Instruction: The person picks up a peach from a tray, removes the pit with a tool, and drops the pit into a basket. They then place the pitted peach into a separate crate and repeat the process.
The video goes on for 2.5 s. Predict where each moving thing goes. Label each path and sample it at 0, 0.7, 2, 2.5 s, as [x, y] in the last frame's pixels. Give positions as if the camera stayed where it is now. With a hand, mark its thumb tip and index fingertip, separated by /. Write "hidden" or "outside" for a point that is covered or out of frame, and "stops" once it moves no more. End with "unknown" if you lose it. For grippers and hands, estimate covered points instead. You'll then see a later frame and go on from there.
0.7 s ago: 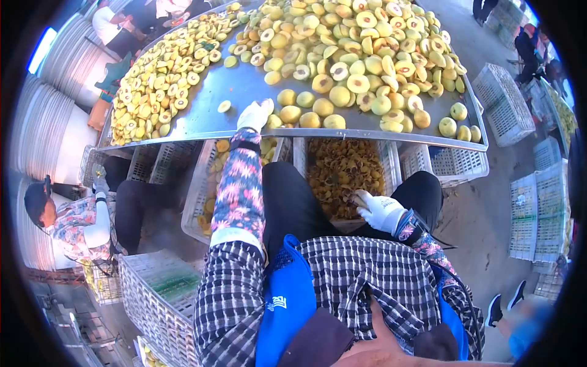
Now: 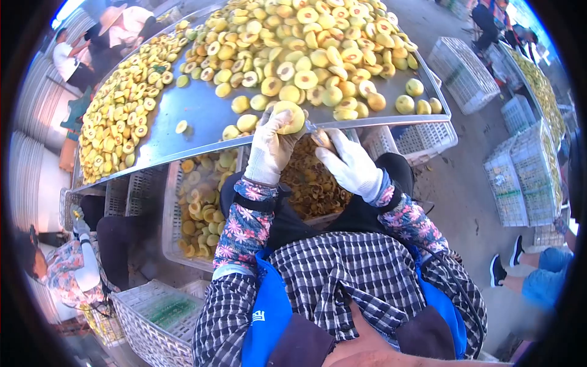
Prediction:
yellow peach half: [288, 117] [320, 135] [317, 138] [315, 137]
wooden-handled pitting tool: [320, 138] [330, 150] [329, 151] [321, 153]
left hand: [285, 113]/[283, 103] [299, 107]/[311, 121] [298, 112]/[313, 122] [294, 118]/[308, 122]
right hand: [322, 153]/[324, 133] [331, 164]/[340, 153] [330, 169]/[339, 157] [319, 168]/[328, 161]

